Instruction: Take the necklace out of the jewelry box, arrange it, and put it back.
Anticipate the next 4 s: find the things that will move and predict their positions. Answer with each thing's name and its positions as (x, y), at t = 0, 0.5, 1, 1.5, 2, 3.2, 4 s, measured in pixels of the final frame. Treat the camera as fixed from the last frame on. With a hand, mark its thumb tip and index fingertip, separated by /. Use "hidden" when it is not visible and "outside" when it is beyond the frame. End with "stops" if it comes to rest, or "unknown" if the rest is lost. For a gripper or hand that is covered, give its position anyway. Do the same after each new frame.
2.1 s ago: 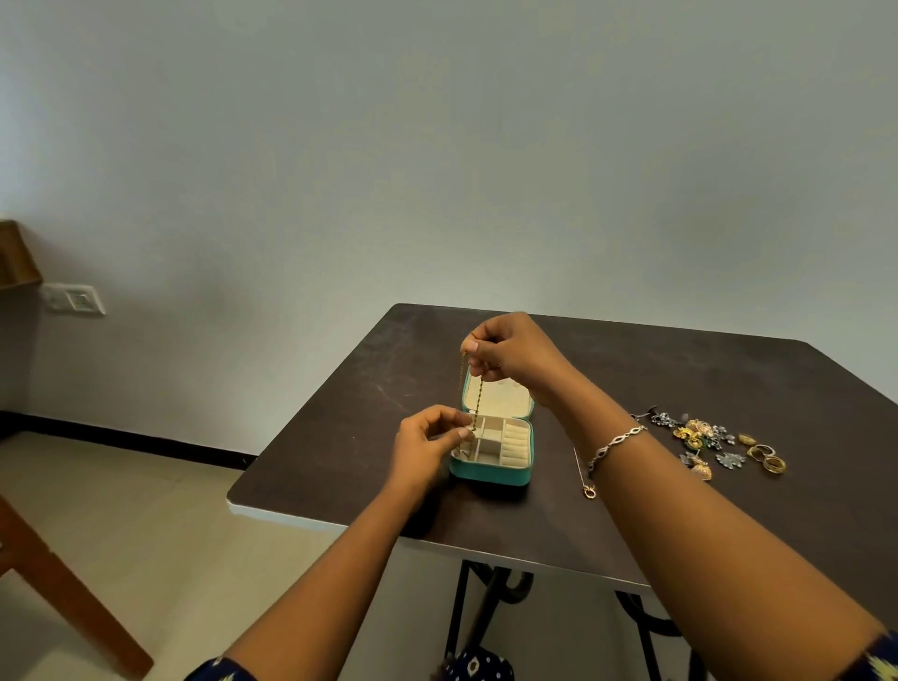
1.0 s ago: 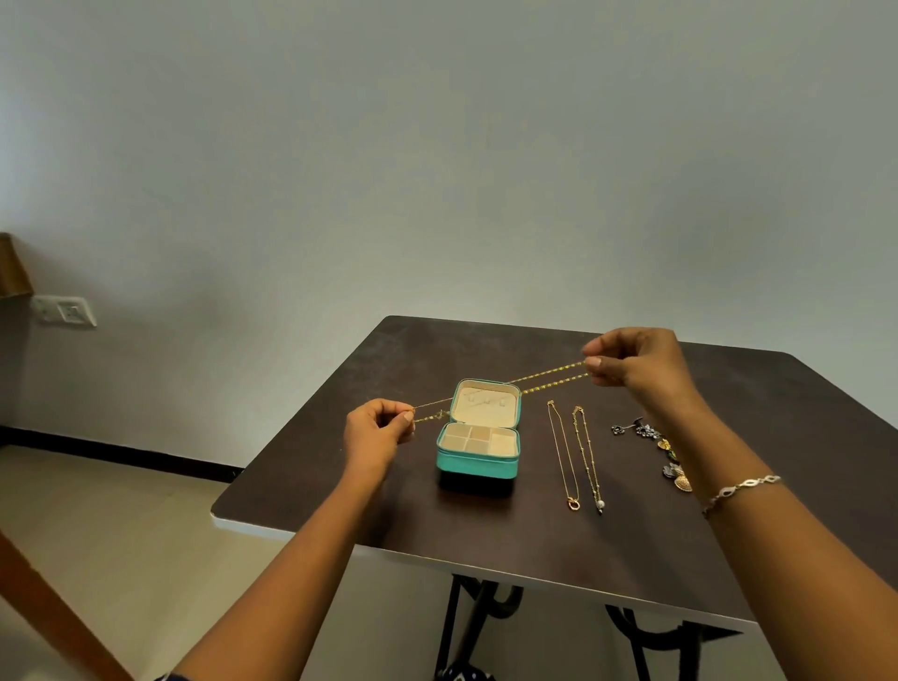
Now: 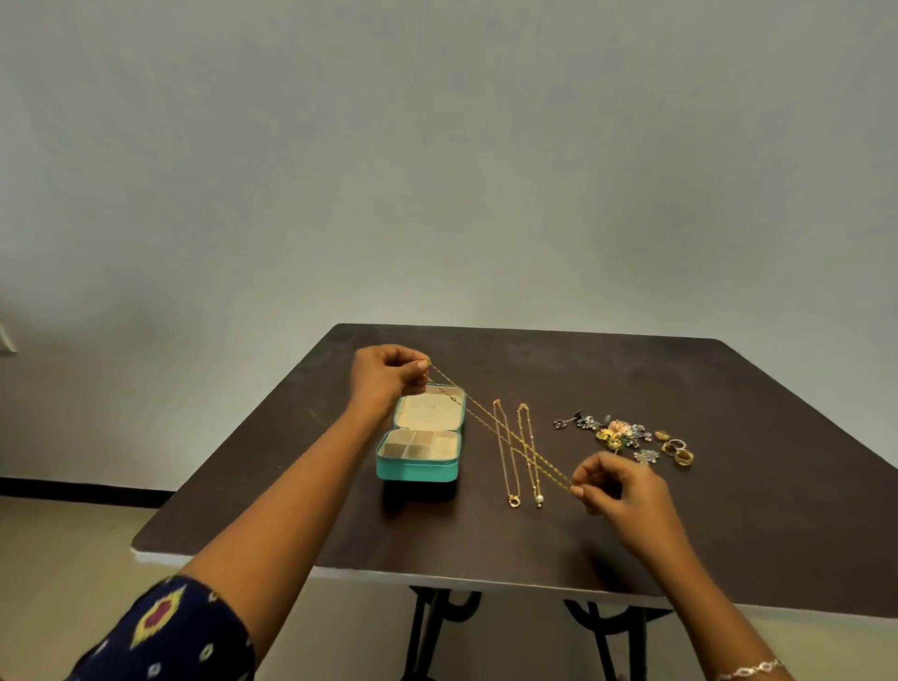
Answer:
gold beaded chain necklace: (498, 427) (542, 437) (549, 446) (555, 451) (566, 437) (552, 440) (552, 440)
left hand: (421, 365)/(425, 362) (503, 354)/(503, 355) (529, 380)/(531, 379) (537, 403)/(538, 402) (528, 391)/(529, 391) (493, 388)/(495, 387) (501, 402)/(494, 392)
right hand: (574, 492)/(573, 491) (574, 519)/(574, 520) (566, 513)/(559, 514) (559, 505)/(559, 509) (555, 495)/(565, 499) (520, 515)/(519, 496) (511, 519)/(515, 508)

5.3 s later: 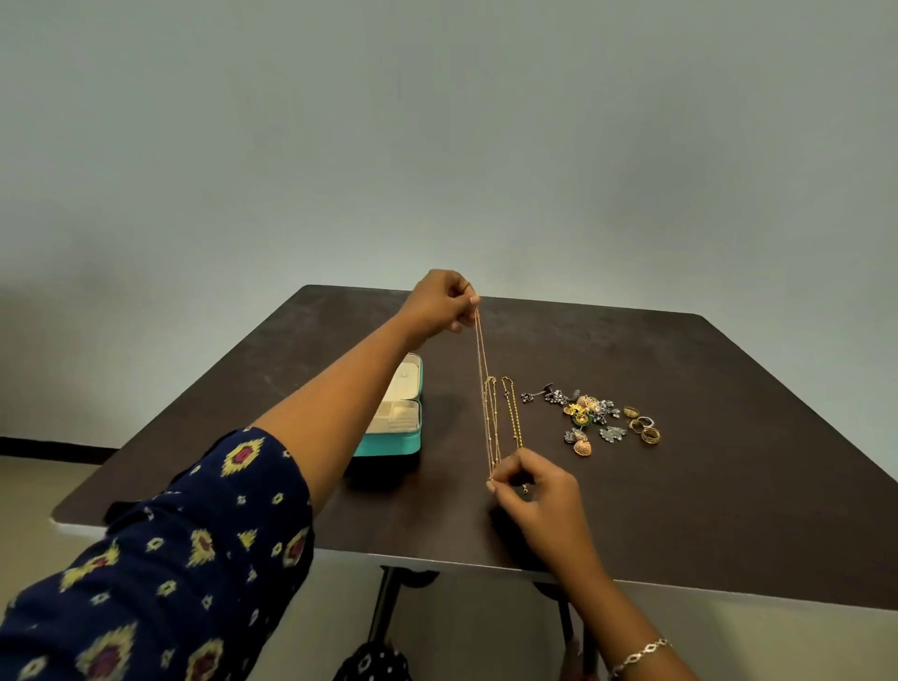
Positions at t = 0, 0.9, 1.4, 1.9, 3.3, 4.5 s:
thin necklace with ring pendant: (485, 393) (497, 401) (457, 427) (448, 444) (364, 459) (348, 456)
left hand: (473, 295)/(472, 302) (468, 273)/(473, 283) (447, 332)/(448, 344) (455, 393)/(450, 398) (406, 389)/(408, 389) (382, 386)/(384, 384)
right hand: (491, 487)/(496, 489) (505, 508)/(508, 499) (505, 436)/(490, 441) (461, 450)/(448, 412) (402, 449)/(396, 441) (398, 475)/(392, 467)

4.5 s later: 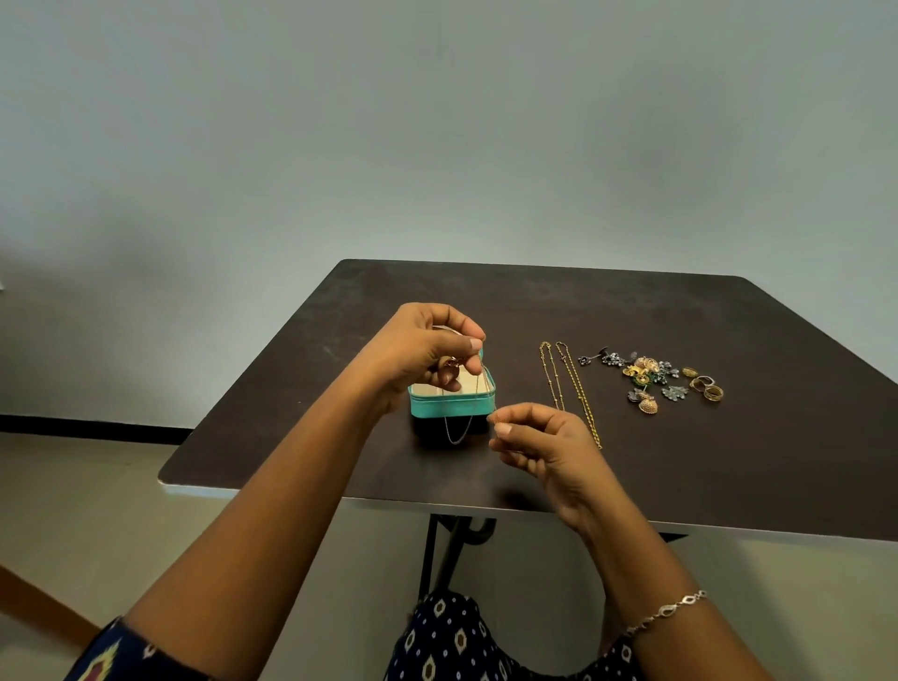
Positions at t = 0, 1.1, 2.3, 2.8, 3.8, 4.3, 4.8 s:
thin necklace with ring pendant: (459, 410) (514, 379) (534, 371) (522, 366) (535, 341) (515, 332) (504, 334)
left hand: (476, 345)/(480, 343) (470, 365)/(492, 366) (529, 351)/(542, 337) (503, 341)/(513, 345) (520, 349)/(531, 351) (464, 331)/(471, 325) (419, 344)/(413, 362)
right hand: (492, 431)/(490, 422) (557, 372)/(562, 376) (533, 321)/(523, 332) (531, 330)/(526, 349) (557, 288)/(547, 294) (523, 277)/(515, 284) (516, 287)/(508, 293)

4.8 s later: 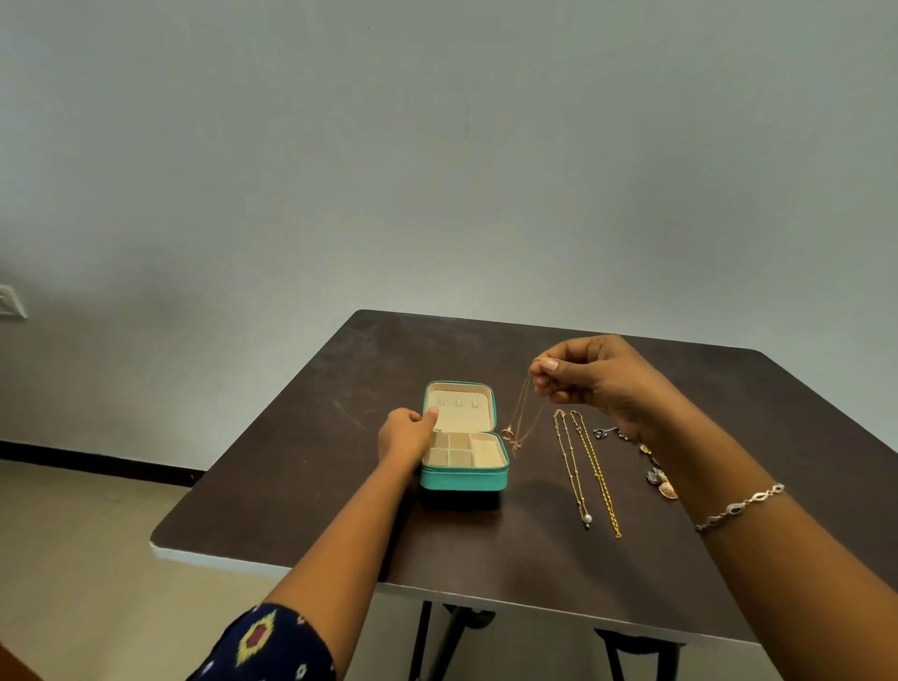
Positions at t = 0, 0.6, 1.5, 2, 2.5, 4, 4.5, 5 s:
thin necklace with ring pendant: (523, 411) (518, 413) (474, 412) (475, 414) (476, 412) (472, 421) stops
gold necklace with pearl pendant: (571, 465) (571, 465) (571, 465) (571, 465) (571, 465) (571, 465) (611, 466) (592, 463)
left hand: (431, 407)/(424, 423) (430, 403)/(425, 397) (444, 401)/(451, 391) (444, 402)/(452, 390) (445, 399)/(451, 386) (421, 402)/(422, 401) (561, 389)/(560, 385) (554, 409)/(550, 410)
right hand: (537, 364)/(530, 370) (527, 369)/(518, 375) (477, 364)/(472, 364) (477, 393)/(480, 375) (485, 370)/(483, 358) (599, 533)/(585, 525) (616, 528)/(598, 504) (601, 533)/(597, 530)

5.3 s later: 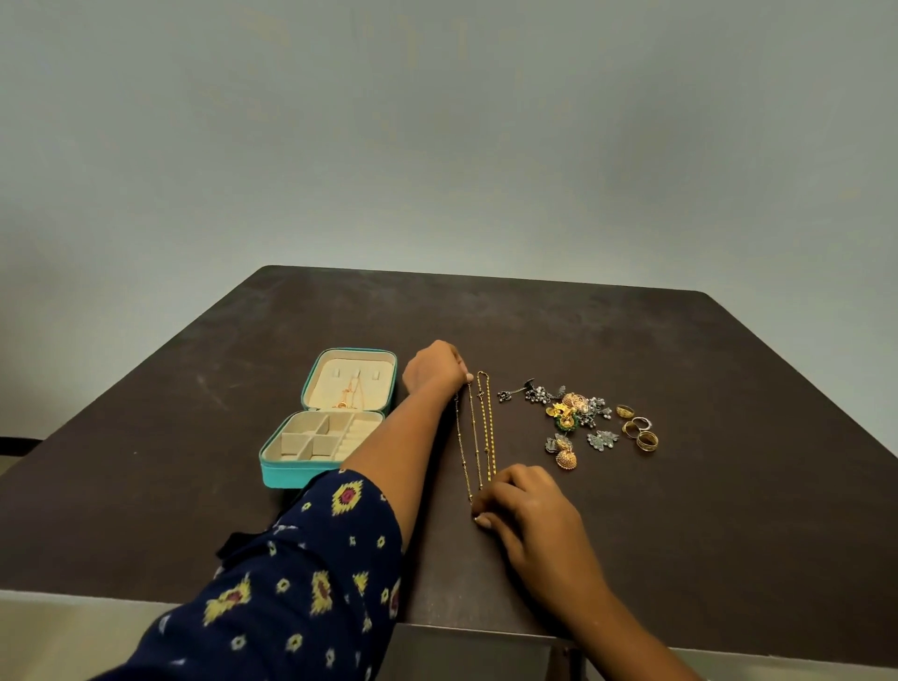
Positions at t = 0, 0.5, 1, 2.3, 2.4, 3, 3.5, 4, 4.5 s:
gold necklace with pearl pendant: (467, 442) (458, 439) (427, 469) (510, 633) (509, 640) (496, 611) (468, 578) (411, 505) (414, 479)
left hand: (469, 372)/(464, 375) (442, 345)/(442, 349) (428, 333)/(424, 351) (529, 497)/(527, 460) (513, 494)/(514, 458) (484, 464)/(498, 452) (411, 498)/(421, 492) (394, 507)/(411, 490) (317, 442)/(329, 442)
right hand: (477, 513)/(474, 510) (471, 509)/(475, 506) (441, 566)/(439, 560) (543, 563)/(511, 470) (535, 557)/(508, 475) (508, 571)/(507, 510) (536, 521)/(554, 487) (484, 415)/(479, 397) (442, 396)/(421, 376)

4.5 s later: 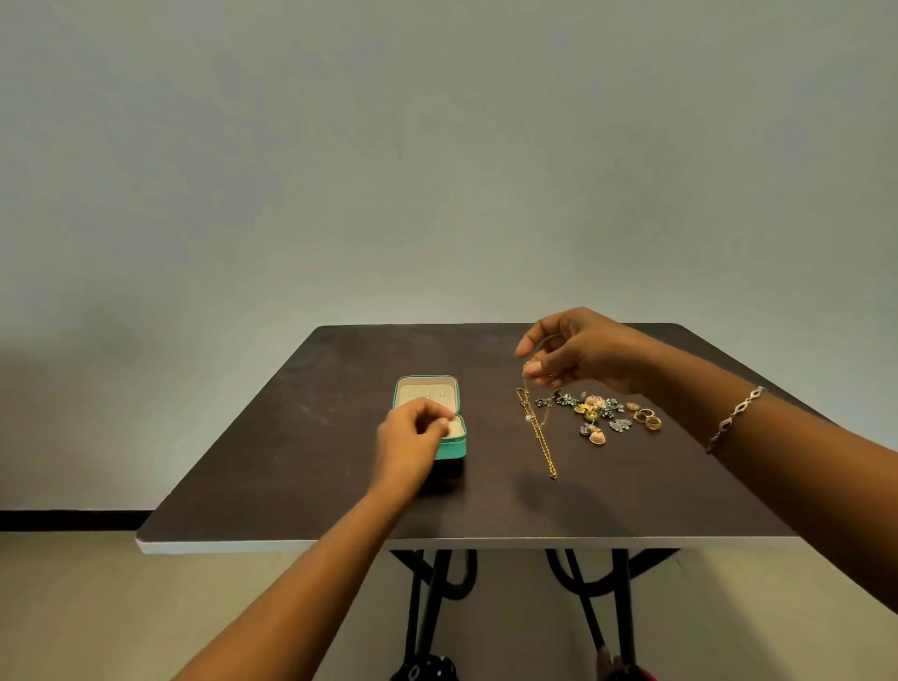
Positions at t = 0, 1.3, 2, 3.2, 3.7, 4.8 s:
gold necklace with pearl pendant: (537, 397) (433, 373) (403, 388) (409, 391) stops
left hand: (440, 418)/(451, 415) (410, 456)/(409, 439) (412, 456)/(403, 421) stops
right hand: (531, 369)/(519, 357) (445, 341)/(431, 350) (414, 361)/(403, 370) (417, 363)/(409, 372) (409, 370)/(404, 376) (540, 424)/(533, 420)

